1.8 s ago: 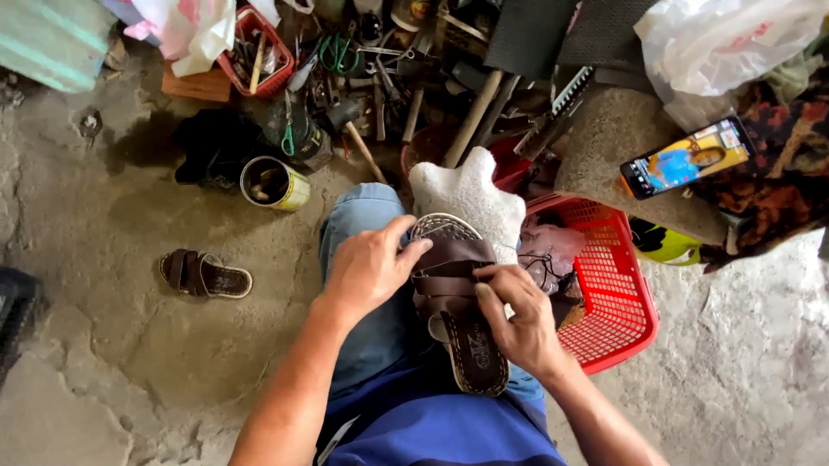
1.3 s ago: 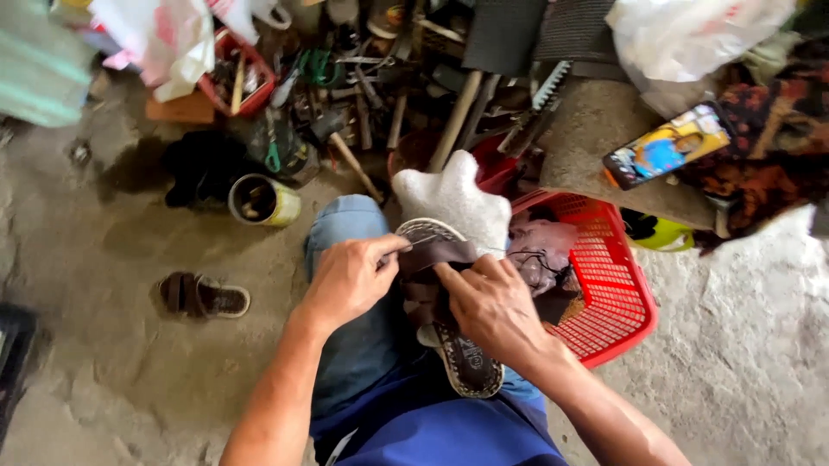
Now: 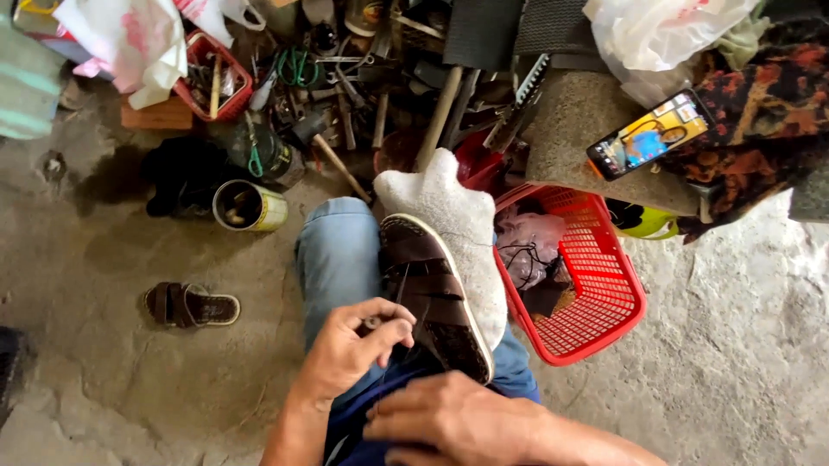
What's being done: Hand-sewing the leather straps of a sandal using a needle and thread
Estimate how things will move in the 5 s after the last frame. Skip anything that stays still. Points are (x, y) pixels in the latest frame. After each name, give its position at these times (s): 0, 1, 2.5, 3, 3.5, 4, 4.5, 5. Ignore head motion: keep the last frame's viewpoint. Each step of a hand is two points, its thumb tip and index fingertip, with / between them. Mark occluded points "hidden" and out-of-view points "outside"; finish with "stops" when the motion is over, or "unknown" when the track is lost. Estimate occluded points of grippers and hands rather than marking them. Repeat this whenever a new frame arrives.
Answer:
brown leather sandal: (437, 298) (419, 319) (424, 312) (450, 324) (470, 324) (489, 319) (499, 324) (492, 314)
sewing awl needle: (380, 322) (357, 312) (397, 306) (339, 297) (422, 262) (440, 245) stops
black sewing thread: (403, 282) (367, 256) (437, 287) (458, 272) (478, 258) stops
left hand: (406, 325)/(413, 327) (377, 300)/(386, 296) (407, 296)/(416, 276) (343, 306)/(352, 270) (415, 285)/(423, 255) (426, 262)/(419, 261) stops
right hand: (389, 461)/(365, 431) (412, 314)/(419, 253) (439, 293)/(471, 313) (460, 276)/(449, 296) (478, 281)/(472, 299) (492, 274)/(483, 288) (499, 274)/(479, 278) (493, 272)/(464, 277)

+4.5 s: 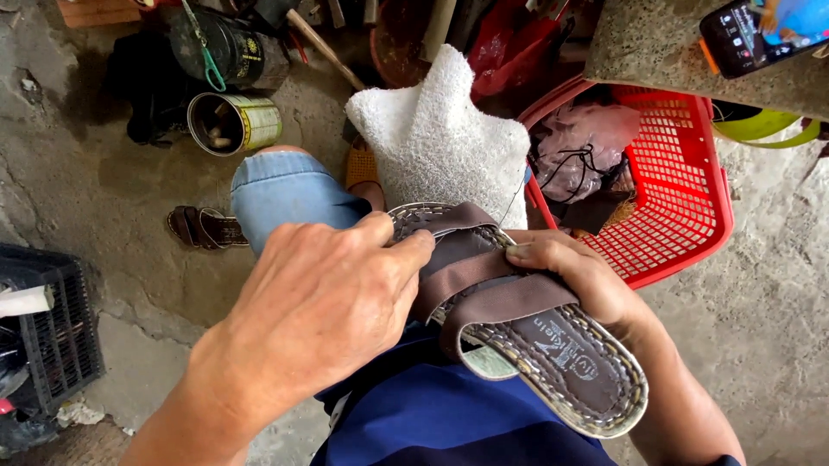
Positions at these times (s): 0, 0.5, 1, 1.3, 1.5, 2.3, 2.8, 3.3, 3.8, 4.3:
brown leather sandal: (512, 317) (501, 316) (440, 319) (427, 320) (422, 315) (404, 300) (401, 302) (389, 310) (398, 314) (397, 320)
sewing awl needle: (427, 241) (424, 244) hidden hidden hidden hidden hidden hidden hidden (358, 252)
black sewing thread: (513, 201) (513, 201) (513, 201) (513, 201) (513, 201) (513, 201) (513, 201) (440, 197) (416, 266) (401, 219)
left hand: (407, 262)/(400, 269) (408, 269)/(398, 273) (351, 309)/(375, 276) (352, 303)/(378, 271) (356, 293)/(384, 262) (345, 264)/(364, 241) (357, 257)/(363, 264) (337, 253)/(335, 270) (346, 258)/(344, 274) (358, 269)/(342, 280)
right hand: (518, 254)/(494, 247) (506, 263)/(469, 257) (416, 319)/(404, 262) (409, 303)/(428, 289) (406, 299)/(424, 294) (391, 283)/(404, 271) (383, 286)/(401, 277) (477, 201)/(486, 184) (435, 304)/(412, 307) (418, 276)/(394, 241)

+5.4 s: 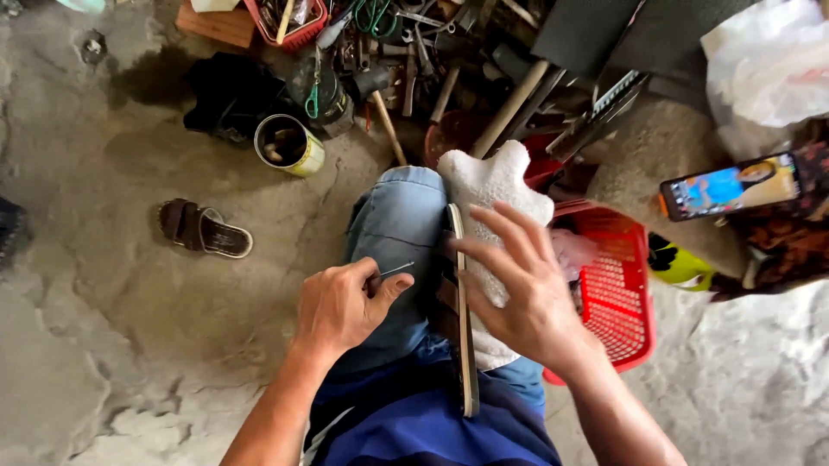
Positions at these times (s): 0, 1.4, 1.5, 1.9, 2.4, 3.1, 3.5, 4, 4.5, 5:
brown leather sandal: (460, 311) (462, 304) (462, 303) (463, 301) (466, 302) (474, 305) stops
sewing awl needle: (386, 274) (396, 234) (407, 248) (407, 247) (421, 299) (460, 253) (445, 270) (457, 261) (442, 270) (450, 286)
black sewing thread: (395, 242) (437, 236) (444, 236) (385, 237) (400, 245) (378, 239) (378, 239) (378, 239) (378, 239) (405, 241)
left hand: (409, 274)/(370, 297) (432, 238)/(440, 231) (447, 243)/(442, 225) (439, 246)/(444, 242) (443, 276)/(424, 309) (445, 253)/(449, 254) (432, 272)/(446, 266) (437, 269)/(445, 259) (431, 271)/(444, 263) (463, 279)/(478, 257)
right hand: (463, 271)/(452, 243) (452, 237)/(451, 235) (452, 239)/(450, 235) (459, 234)/(456, 231) (469, 264)/(455, 239) (504, 274)/(505, 247) (508, 272)/(525, 238) (497, 274)/(506, 244) (500, 275)/(508, 242) (469, 297)/(468, 291)

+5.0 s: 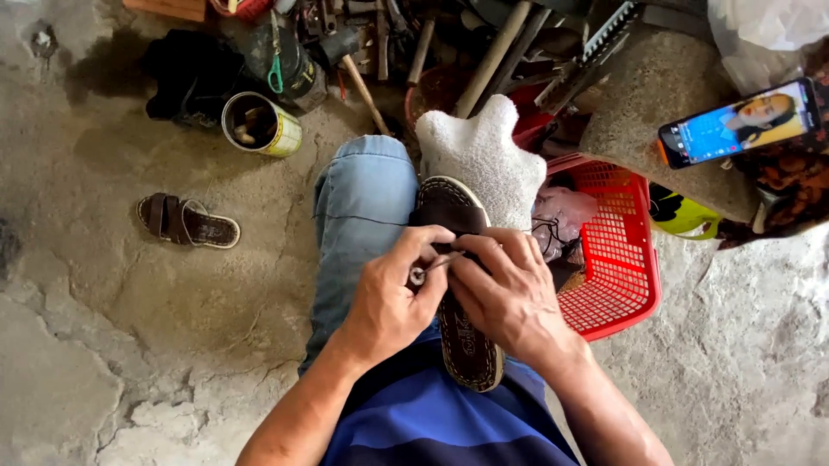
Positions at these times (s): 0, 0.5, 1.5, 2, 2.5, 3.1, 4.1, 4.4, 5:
sewing awl needle: (427, 268) (413, 248) (396, 250) (377, 261) (395, 296) (367, 285) (346, 277) (341, 280) (381, 261)
black sewing thread: (378, 223) (361, 229) (438, 234) (438, 235) (430, 236) (440, 230) (509, 232) (501, 230) (555, 229)
left hand: (441, 259)/(454, 235) (403, 256)/(410, 231) (401, 257)/(406, 216) (406, 261)/(408, 205) (432, 279)/(453, 268) (391, 279)/(407, 265) (373, 280)/(372, 311) (369, 266)/(380, 267) (413, 253)/(397, 271)
right hand: (452, 276)/(450, 270) (455, 287)/(458, 286) (472, 270)/(471, 247) (470, 274)/(468, 245) (465, 267)/(463, 234) (455, 289)/(454, 259) (453, 305)/(462, 248) (478, 245)/(469, 205) (644, 205)/(642, 241)

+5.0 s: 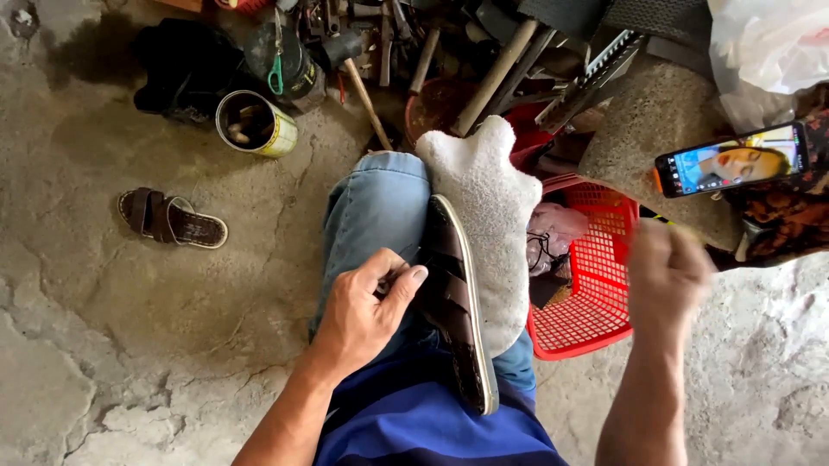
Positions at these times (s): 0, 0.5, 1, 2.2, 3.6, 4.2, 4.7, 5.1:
brown leather sandal: (457, 303) (460, 307) (460, 308) (506, 323) (469, 297) (456, 294) (455, 294) (446, 305)
sewing awl needle: (387, 281) (400, 289) (420, 289) (490, 264) hidden hidden hidden hidden
black sewing thread: (557, 252) (507, 262) (452, 272) hidden hidden (528, 273) (528, 273) (503, 266)
left hand: (420, 275)/(403, 291) (432, 274)/(438, 256) (440, 279)/(456, 263) (461, 289)/(481, 264) (406, 280)/(441, 252) (418, 269)/(442, 247) (432, 259)/(448, 245) (412, 259)/(410, 247)
right hand: (644, 235)/(643, 271) (496, 260)/(504, 283) (458, 294)/(486, 294) (522, 269)/(526, 298) (458, 283)/(478, 276) (451, 285)/(466, 267) (450, 289)/(469, 248) (468, 274)/(465, 251)

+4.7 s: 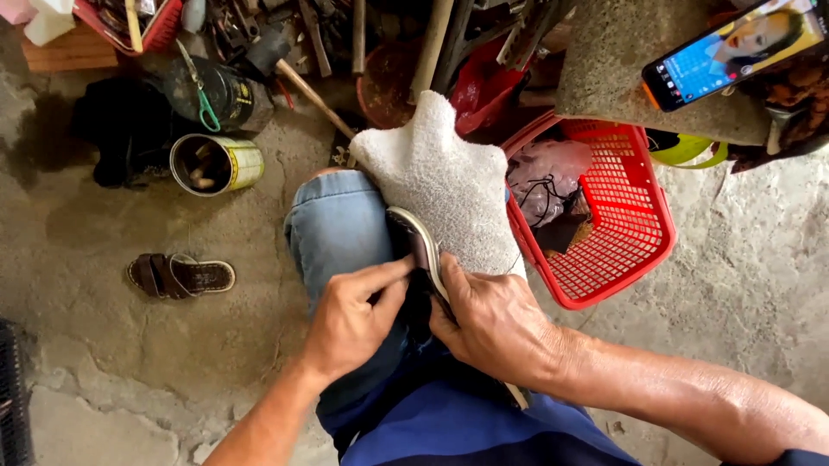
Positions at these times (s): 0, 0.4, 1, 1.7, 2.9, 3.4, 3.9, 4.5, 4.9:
brown leather sandal: (443, 306) (432, 325) (428, 337) (429, 334) (418, 336) (429, 345) (437, 329) (445, 324) (459, 310)
sewing awl needle: hidden hidden hidden hidden (313, 334) (346, 300) (360, 307) (377, 315) (388, 299)
black sewing thread: (514, 263) (485, 263) (440, 263) (420, 262) (355, 292) hidden hidden hidden hidden
left hand: (406, 281)/(420, 259) (383, 288)/(379, 276) (380, 284)/(382, 295) (381, 280)/(376, 301) (341, 327)/(304, 357) (357, 302)/(338, 323) (335, 310)/(361, 325) (407, 301)/(418, 306) (418, 288)/(404, 294)
right hand: (436, 302)/(443, 255) (443, 292)/(438, 261) (458, 271)/(452, 261) (445, 297)/(436, 290) (438, 273)/(426, 264) (383, 299)/(368, 262) (388, 267)/(390, 261) (434, 261)/(403, 221) (466, 270)/(460, 243)

